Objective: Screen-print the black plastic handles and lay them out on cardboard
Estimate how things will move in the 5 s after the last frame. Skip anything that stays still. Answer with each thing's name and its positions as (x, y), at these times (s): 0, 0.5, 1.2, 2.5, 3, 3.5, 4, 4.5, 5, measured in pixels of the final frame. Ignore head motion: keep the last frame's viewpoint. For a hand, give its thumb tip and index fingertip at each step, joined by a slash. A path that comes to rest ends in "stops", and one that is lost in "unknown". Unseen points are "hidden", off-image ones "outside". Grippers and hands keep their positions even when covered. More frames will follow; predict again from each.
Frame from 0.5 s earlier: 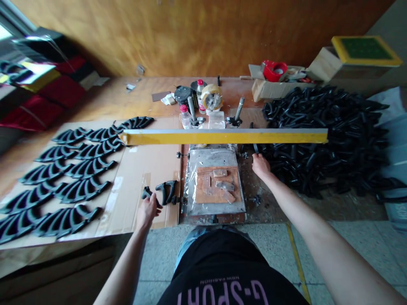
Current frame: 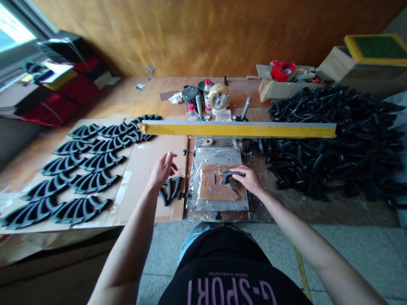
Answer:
aluminium screen-printing frame: (234, 131) (223, 178) (221, 176) (233, 131) (233, 131) (224, 175) (221, 177) (221, 177) (238, 130)
ink-covered squeegee: (223, 116) (223, 116) (220, 176) (224, 116) (224, 116) (224, 116) (221, 169) (223, 182) (223, 153)
black plastic handle: (233, 175) hidden hidden (154, 195) (148, 204) stops
black plastic handle: hidden hidden hidden (267, 160) (235, 174) hidden hidden hidden (224, 178)
left hand: (173, 146)/(179, 153) (189, 176)/(192, 171) (196, 182)/(193, 174) (158, 194)/(166, 199) (168, 173)/(166, 179) (182, 173)/(190, 170) (196, 186)/(193, 178) (195, 185)/(192, 176) (162, 136)/(183, 133)
right hand: (236, 173)/(232, 170) (252, 158)/(248, 153) (227, 181)/(221, 183) (265, 167)/(259, 168) (238, 171)/(237, 167) (249, 165)/(242, 163) (223, 174)/(221, 175) (222, 184)/(219, 183) (242, 154)/(245, 156)

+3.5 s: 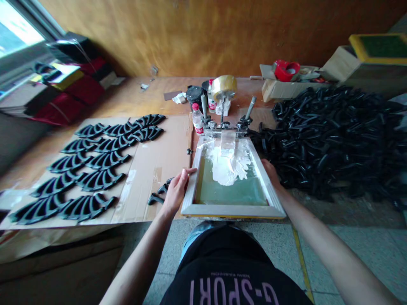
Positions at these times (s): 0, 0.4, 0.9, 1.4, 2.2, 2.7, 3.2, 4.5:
aluminium screen-printing frame: (230, 174) (225, 176) (225, 176) (245, 128) (240, 129) (240, 129) (226, 175) (245, 139)
ink-covered squeegee: (228, 141) (225, 168) (228, 181) (227, 153) (227, 113) stops
black plastic handle: hidden hidden hidden (228, 177) (155, 211) (160, 204) (160, 204) hidden
black plastic handle: hidden hidden hidden hidden (277, 165) (227, 178) hidden (229, 176)
left hand: (188, 171)/(196, 169) (200, 185)/(197, 176) (200, 183)/(197, 175) (171, 134)/(190, 132) (162, 205)/(167, 212) (166, 143)/(177, 145) (197, 182)/(195, 174) (167, 131)/(190, 133)
right hand: (254, 165)/(246, 162) (227, 173)/(226, 173) (227, 183)/(224, 181) (246, 153)/(249, 155) (280, 171)/(276, 166) (231, 177)/(224, 176) (246, 150)/(247, 140) (248, 154)/(251, 156)

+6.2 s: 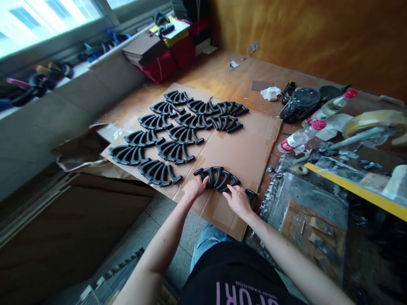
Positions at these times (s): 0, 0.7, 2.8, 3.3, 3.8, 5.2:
aluminium screen-printing frame: (356, 174) (356, 174) (356, 174) (356, 174) outside (314, 230)
ink-covered squeegee: (398, 181) (398, 181) (398, 181) (398, 181) (398, 181) (354, 215)
black plastic handle: (228, 181) (234, 173) hidden (245, 155) stops
black plastic handle: (220, 179) (228, 167) hidden (240, 152) stops
black plastic handle: (213, 176) (222, 162) hidden (235, 150) stops
black plastic handle: (207, 175) (216, 158) hidden (231, 150) stops
black plastic handle: (200, 174) (209, 159) hidden (228, 151) stops
black plastic handle: hidden hidden outside (341, 246) (333, 245) hidden
left hand: (206, 179)/(200, 183) (227, 182)/(228, 171) unknown
right hand: (226, 193)/(228, 186) (227, 185)/(229, 177) outside (346, 259)/(329, 244) (345, 257)/(334, 241) (367, 231)/(372, 214)

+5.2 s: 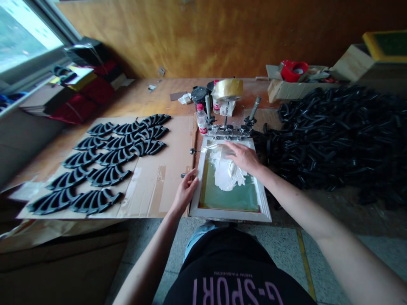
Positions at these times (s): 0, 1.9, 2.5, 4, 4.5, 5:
aluminium screen-printing frame: (230, 176) (231, 175) (227, 176) (242, 130) (242, 130) (230, 175)
ink-covered squeegee: (228, 151) (230, 144) (231, 181) (232, 117) stops
black plastic handle: hidden hidden hidden (273, 174) (238, 173) hidden
left hand: (198, 178)/(197, 172) (190, 170)/(198, 169) (202, 183)/(200, 177) (172, 183)/(176, 190) (180, 164)/(179, 172) (193, 172)/(199, 169)
right hand: (230, 155)/(227, 144) (257, 165)/(252, 165) (234, 183)/(230, 186) (267, 189)/(262, 181) (244, 173)/(238, 170) (258, 159)/(255, 158)

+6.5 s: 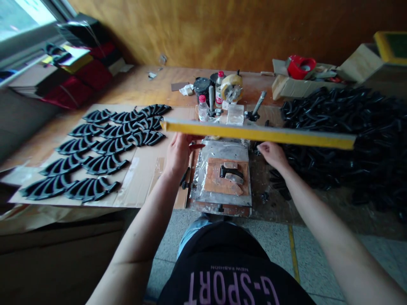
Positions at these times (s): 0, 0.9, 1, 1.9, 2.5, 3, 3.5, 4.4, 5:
aluminium screen-printing frame: (248, 136) (241, 123) (241, 123) (230, 171) (227, 169) (231, 170) (250, 123) (250, 123) (233, 165)
ink-covered squeegee: (235, 115) (235, 115) (235, 115) (235, 115) (228, 168) (230, 137) (233, 106) stops
black plastic handle: (230, 172) (171, 185) (161, 187) (160, 183) stops
black plastic handle: hidden (277, 172) (277, 171) hidden hidden hidden (229, 170) (157, 191) (152, 190)
right hand: (257, 147)/(258, 148) (276, 179)/(272, 178) (273, 172)/(272, 167) (262, 153)/(258, 147) (234, 175)/(229, 177) (239, 140)/(237, 127) (232, 174)/(235, 174) (255, 171)/(257, 168) (259, 158)/(252, 158)

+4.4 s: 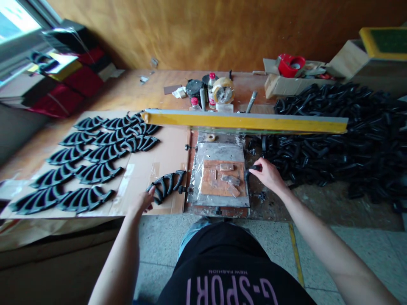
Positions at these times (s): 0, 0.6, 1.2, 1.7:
aluminium screen-printing frame: (240, 125) (227, 167) (223, 171) (223, 172)
ink-covered squeegee: (225, 108) (225, 108) (222, 177) (224, 166)
left hand: (160, 184)/(158, 194) (181, 158)/(191, 160) (197, 177)/(194, 171) (196, 176)/(193, 170)
right hand: (251, 171)/(253, 169) (253, 159)/(247, 159) (229, 176)/(224, 178) (224, 172)/(219, 167)

